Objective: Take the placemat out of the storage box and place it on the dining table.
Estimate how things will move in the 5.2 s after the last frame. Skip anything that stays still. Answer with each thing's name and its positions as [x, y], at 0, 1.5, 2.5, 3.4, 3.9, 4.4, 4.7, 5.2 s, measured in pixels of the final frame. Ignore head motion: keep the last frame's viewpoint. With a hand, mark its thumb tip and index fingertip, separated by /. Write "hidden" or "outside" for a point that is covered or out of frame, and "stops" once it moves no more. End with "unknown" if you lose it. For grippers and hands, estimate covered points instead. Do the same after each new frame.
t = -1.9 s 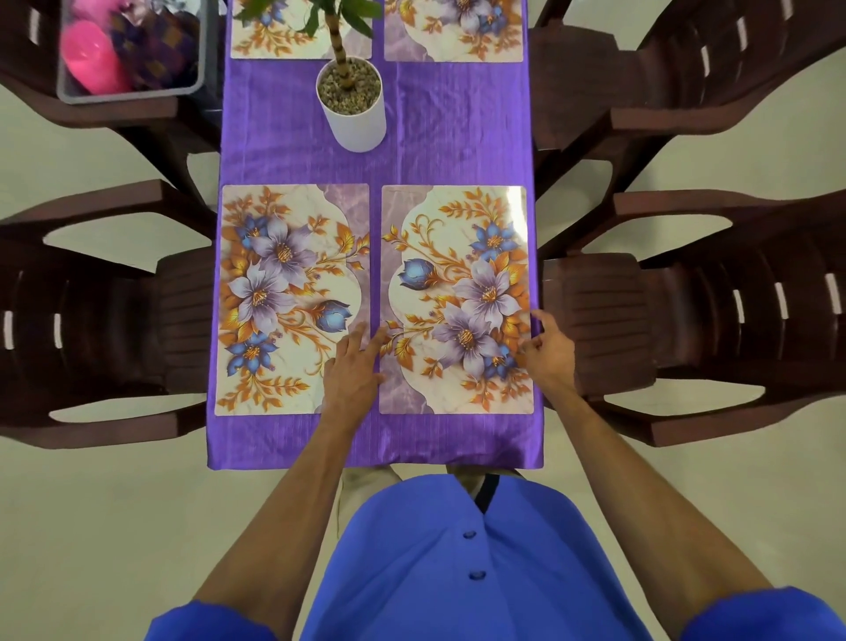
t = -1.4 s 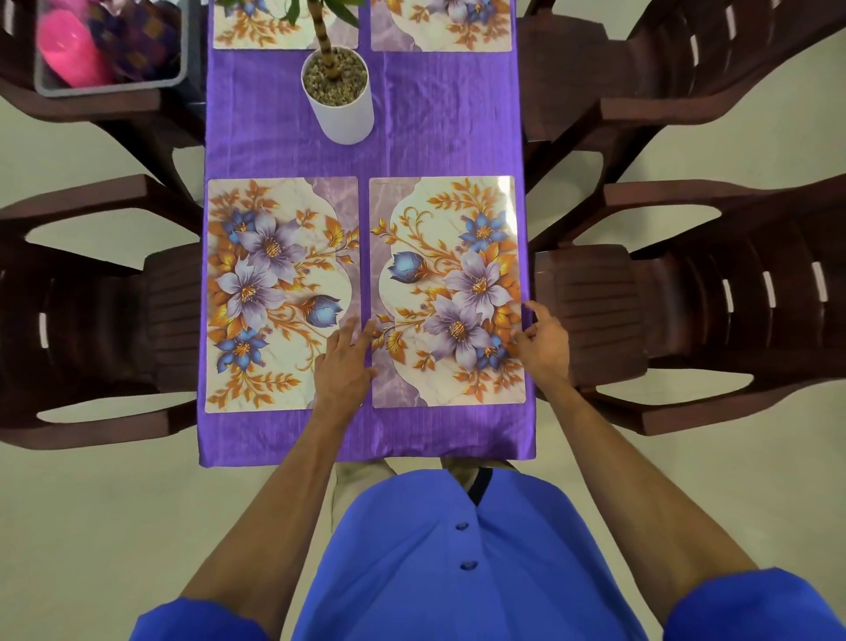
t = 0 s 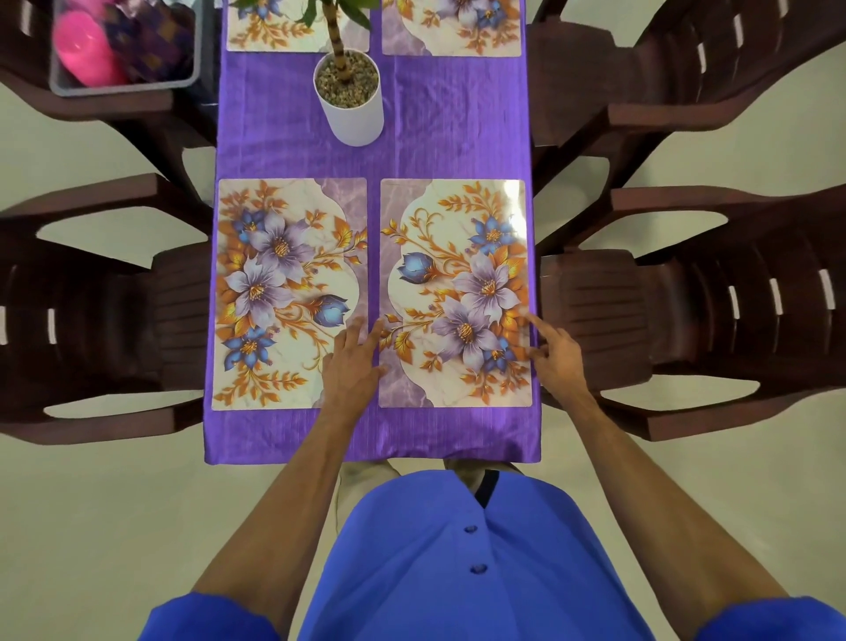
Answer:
left hand: [386, 364]/[377, 319] [242, 421]/[212, 394] [244, 421]/[212, 393] [239, 420]/[211, 392] [223, 414]/[205, 392] [217, 409]/[202, 392] [217, 409]/[202, 391] [218, 415]/[203, 392]
right hand: [525, 348]/[528, 323] [375, 395]/[386, 364] [373, 407]/[386, 365] [341, 412]/[359, 366] stops

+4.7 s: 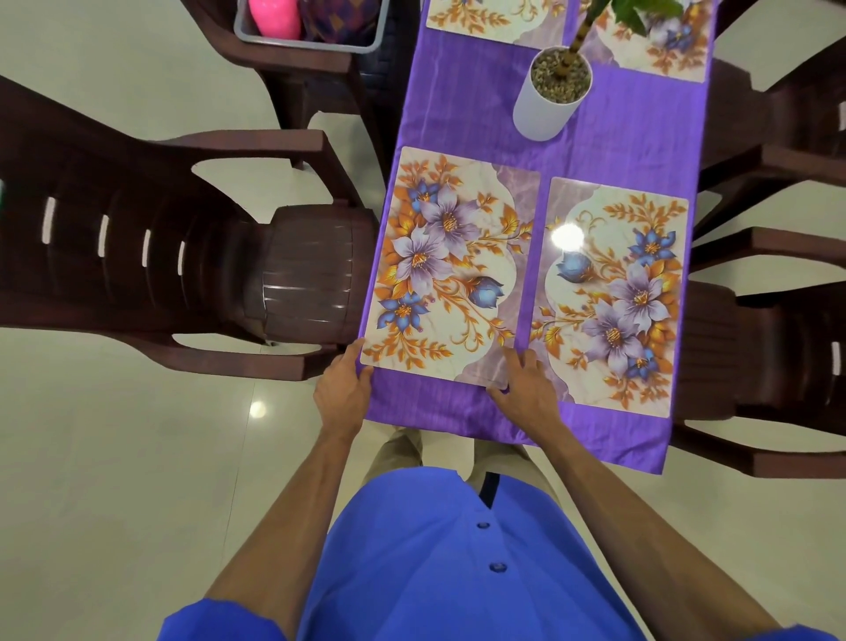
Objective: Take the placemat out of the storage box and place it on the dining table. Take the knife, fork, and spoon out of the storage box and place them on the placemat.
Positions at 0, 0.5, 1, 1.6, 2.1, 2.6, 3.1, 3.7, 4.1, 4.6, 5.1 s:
left hand: [375, 366]/[357, 346] [372, 372]/[357, 347] [366, 396]/[352, 365] [419, 401]/[404, 373] [473, 443]/[456, 414] [263, 509]/[257, 485] outside outside outside outside outside
right hand: [490, 383]/[508, 343] [490, 389]/[509, 349] [497, 420]/[507, 392] [564, 424]/[570, 404] [597, 425]/[592, 410] [401, 442]/[397, 431] [17, 443]/[17, 433] outside outside outside outside

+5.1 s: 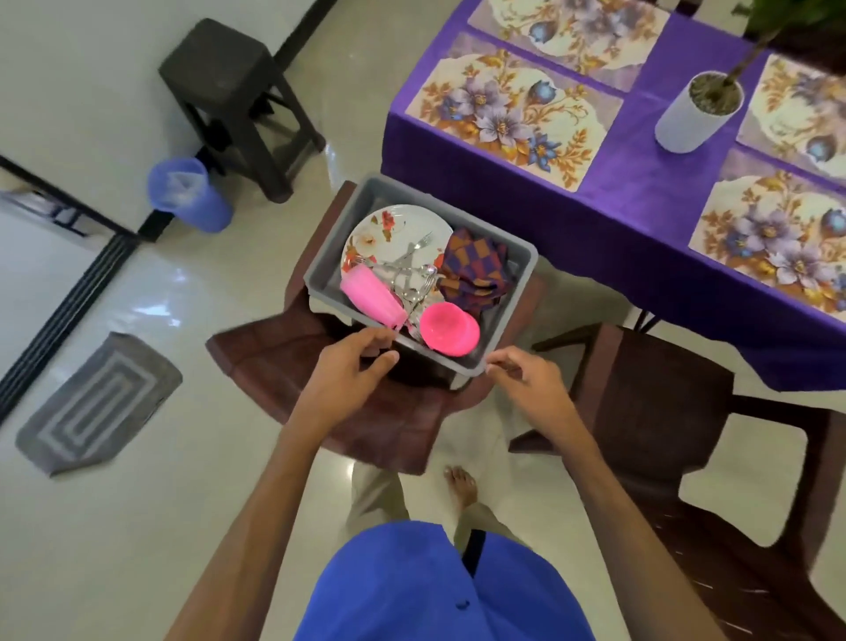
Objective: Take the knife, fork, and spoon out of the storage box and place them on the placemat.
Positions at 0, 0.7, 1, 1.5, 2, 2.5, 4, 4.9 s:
steel fork: [411, 252] [411, 252] [411, 252] [411, 252] [411, 252] [411, 252] [392, 215] [392, 214]
left hand: [393, 358]/[395, 339] [316, 266]/[325, 256] [322, 264]/[330, 254] [312, 255]/[323, 247] [257, 228]/[271, 226] [347, 196]/[356, 198] [380, 197]/[383, 207] [380, 199]/[383, 210]
right hand: [492, 371]/[485, 365] [405, 279]/[402, 277] [406, 284]/[402, 282] [398, 289]/[394, 284] [334, 296]/[335, 291] [393, 267]/[392, 266] [425, 281]/[427, 277] [411, 256]/[406, 256]

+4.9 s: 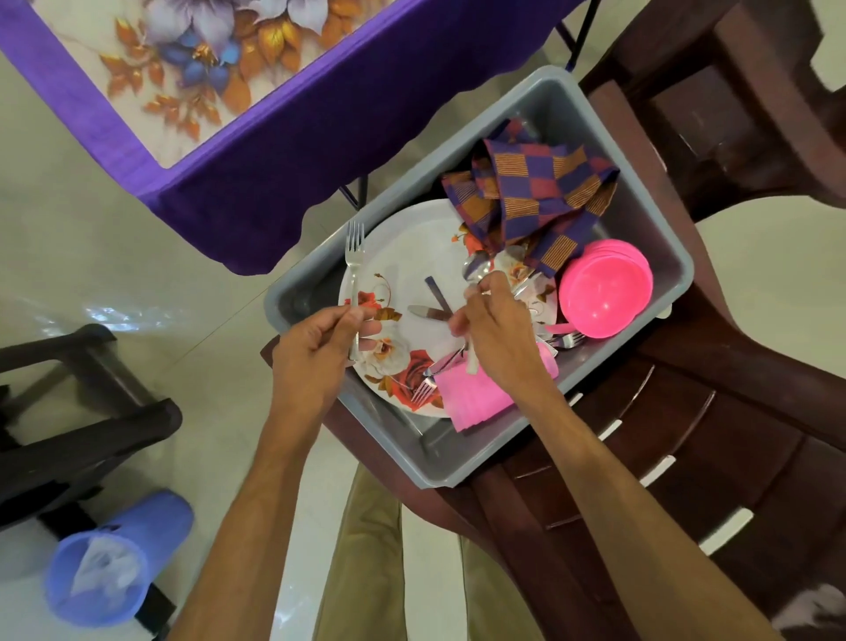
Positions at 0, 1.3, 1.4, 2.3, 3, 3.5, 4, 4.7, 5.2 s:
steel fork: [354, 288] [308, 254] [308, 241] [285, 327] outside outside [117, 12] outside outside
steel spoon: [473, 293] [501, 218] [526, 183] hidden outside outside outside outside outside
steel table knife: [443, 316] [446, 273] [449, 243] hidden hidden outside outside outside outside
left hand: [353, 308]/[368, 309] [302, 294]/[332, 295] [304, 287]/[334, 285] [295, 603]/[358, 525] outside outside [125, 34]/[124, 38] outside outside
right hand: [477, 295]/[475, 303] [460, 243]/[453, 237] [467, 215]/[458, 215] unknown

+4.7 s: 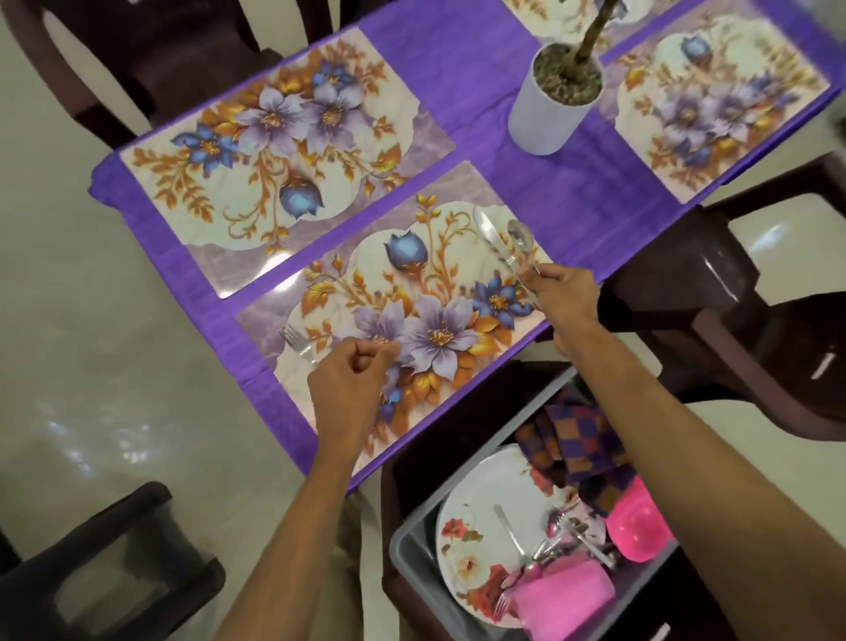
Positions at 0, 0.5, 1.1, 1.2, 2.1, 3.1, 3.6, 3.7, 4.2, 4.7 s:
steel fork: [309, 354] [309, 354] [309, 354] [309, 354] [309, 354] [301, 386] stops
steel spoon: [529, 254] [527, 239] [510, 229] [507, 229] [519, 236] stops
left hand: [391, 342]/[384, 359] [427, 332]/[418, 342] [427, 333]/[417, 339] [425, 333]/[417, 338] [308, 421]/[284, 389] [319, 429]/[293, 374] [328, 442]/[295, 385] [353, 453]/[332, 397] [498, 537]/[491, 512] [488, 511]/[489, 504]
right hand: [520, 269]/[522, 271] [531, 243]/[528, 266] [522, 237]/[523, 232] [520, 234]/[520, 228] [438, 335]/[437, 329] [327, 411]/[327, 392] [382, 392]/[376, 373] [442, 389]/[437, 370] [586, 547]/[580, 541] [509, 561]/[516, 549]

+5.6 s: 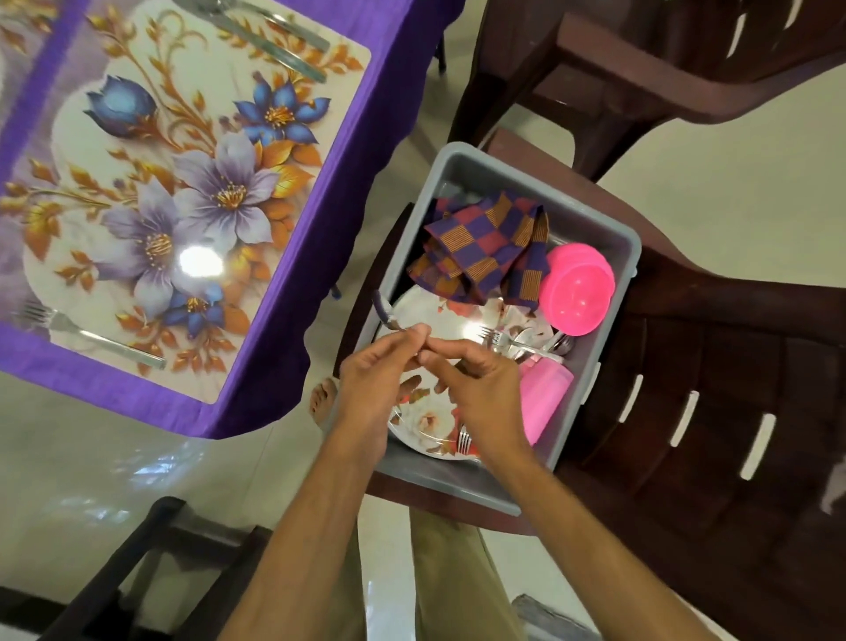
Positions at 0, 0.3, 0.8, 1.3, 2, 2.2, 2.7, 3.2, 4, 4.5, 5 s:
steel spoon: [399, 330] [370, 354] [359, 356] [348, 354] [340, 365] [341, 367] [351, 368] [355, 368] [158, 419] outside outside
steel fork: [521, 346] [521, 346] [519, 333] [541, 315] [539, 349] [542, 335] [549, 331] [565, 363] hidden hidden hidden
steel table knife: hidden hidden hidden [515, 355] [515, 355] [515, 353] [513, 356] [499, 345] [274, 442] hidden outside
left hand: [422, 330]/[430, 331] [376, 341]/[384, 334] [363, 344]/[373, 336] [349, 347]/[369, 348] [341, 354]/[362, 350] [341, 356]/[361, 351] [352, 356]/[373, 353] [356, 354]/[379, 356] [126, 422]/[209, 411] unknown
right hand: [430, 356]/[426, 344] [525, 345]/[523, 336] [534, 346]/[532, 343] [531, 336]/[534, 346] [530, 357]/[539, 349] [543, 354]/[559, 346] [534, 344]/[555, 342] [492, 351]/[490, 351] [258, 444]/[247, 431] outside outside

